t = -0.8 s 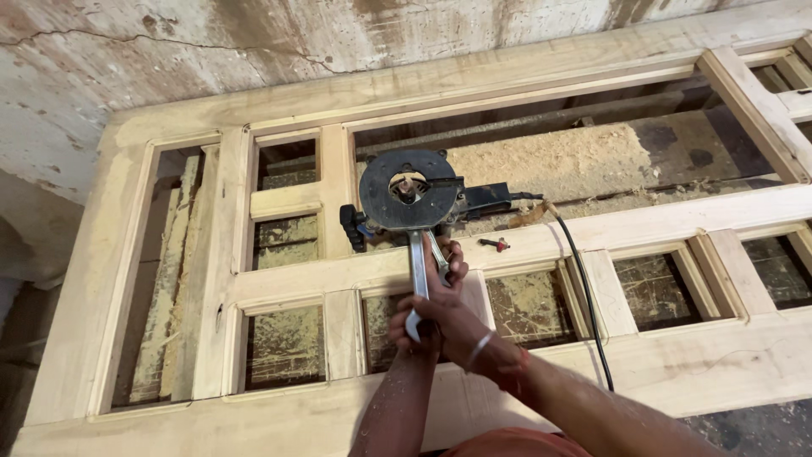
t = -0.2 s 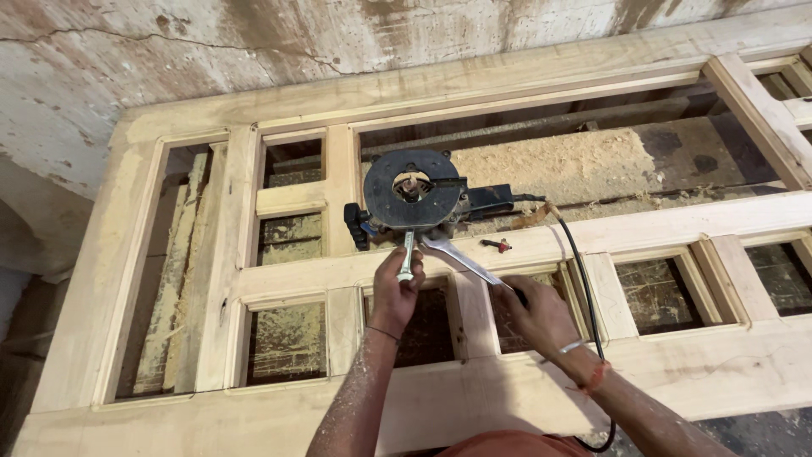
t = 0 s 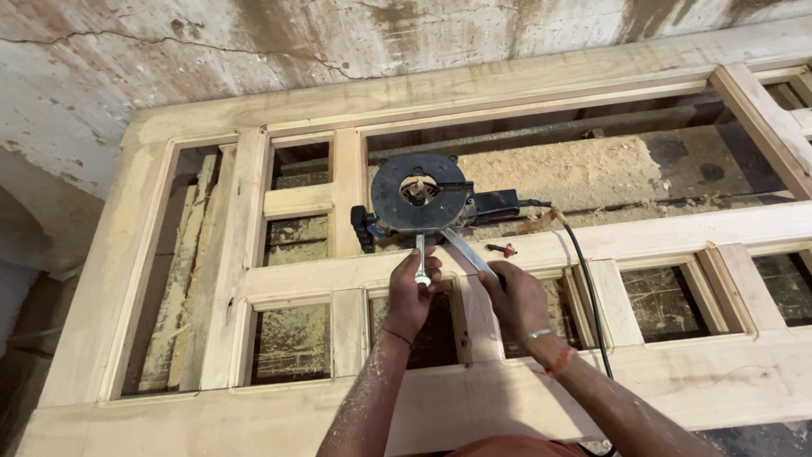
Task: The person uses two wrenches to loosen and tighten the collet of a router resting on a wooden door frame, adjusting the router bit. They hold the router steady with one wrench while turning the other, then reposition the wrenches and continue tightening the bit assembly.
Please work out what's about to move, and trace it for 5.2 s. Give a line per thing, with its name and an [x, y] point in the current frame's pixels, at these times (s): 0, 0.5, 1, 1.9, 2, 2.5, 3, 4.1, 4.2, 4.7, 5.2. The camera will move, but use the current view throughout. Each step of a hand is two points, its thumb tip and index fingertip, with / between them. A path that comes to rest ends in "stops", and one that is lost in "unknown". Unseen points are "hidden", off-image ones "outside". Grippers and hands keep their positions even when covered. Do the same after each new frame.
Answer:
large steel open-end wrench: [472, 256] [447, 263] [431, 269] [429, 284] [425, 285] [398, 287] [385, 274] [494, 271] [490, 267] [473, 251] [454, 257]
small steel wrench: [420, 256] [428, 258] [438, 264] [458, 277] [460, 278] [465, 271] [465, 262] [413, 257] [411, 256] [417, 253] [420, 251]
left hand: [415, 251]/[432, 250] [424, 253]/[440, 255] [431, 242]/[460, 244] [439, 268]/[464, 271] [439, 264]/[467, 273] [479, 264]/[482, 288] [480, 246]/[481, 268] [413, 246]/[421, 247] [411, 246]/[418, 249] [416, 243]/[426, 249] [417, 243]/[431, 250]
right hand: [481, 272]/[487, 268] [451, 273]/[452, 276] [434, 267]/[427, 272] [416, 284]/[411, 316] [404, 288]/[402, 319] [365, 295]/[357, 311] [363, 269]/[348, 289] [512, 292]/[535, 310] [502, 285]/[522, 291] [470, 258]/[483, 261] [446, 266]/[448, 271]

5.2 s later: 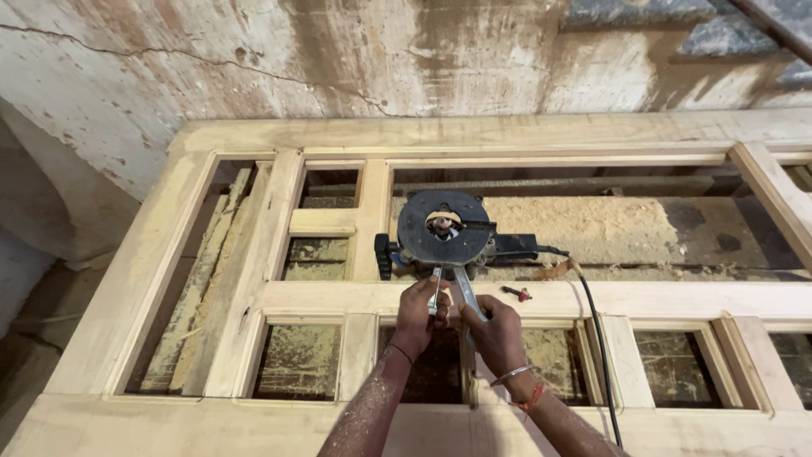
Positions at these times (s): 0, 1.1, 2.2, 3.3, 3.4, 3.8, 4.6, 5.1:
large steel open-end wrench: [469, 296] [443, 299] [466, 358] [467, 354] [461, 352] [443, 351] [446, 323] [498, 354]
small steel wrench: [435, 286] hidden hidden hidden hidden hidden hidden [445, 302]
left hand: [433, 278]/[446, 287] [453, 286]/[469, 298] [479, 324]/[480, 340] [467, 345]/[468, 365] [465, 345]/[464, 365] [450, 352]/[450, 373] [479, 310]/[483, 332] [444, 285]/[452, 289]
right hand: [461, 304]/[462, 309] [443, 303]/[434, 318] [437, 362]/[428, 383] [466, 349]/[464, 348] [451, 349]/[456, 345] [424, 342]/[434, 344] [446, 328]/[426, 337] [520, 370]/[513, 401]

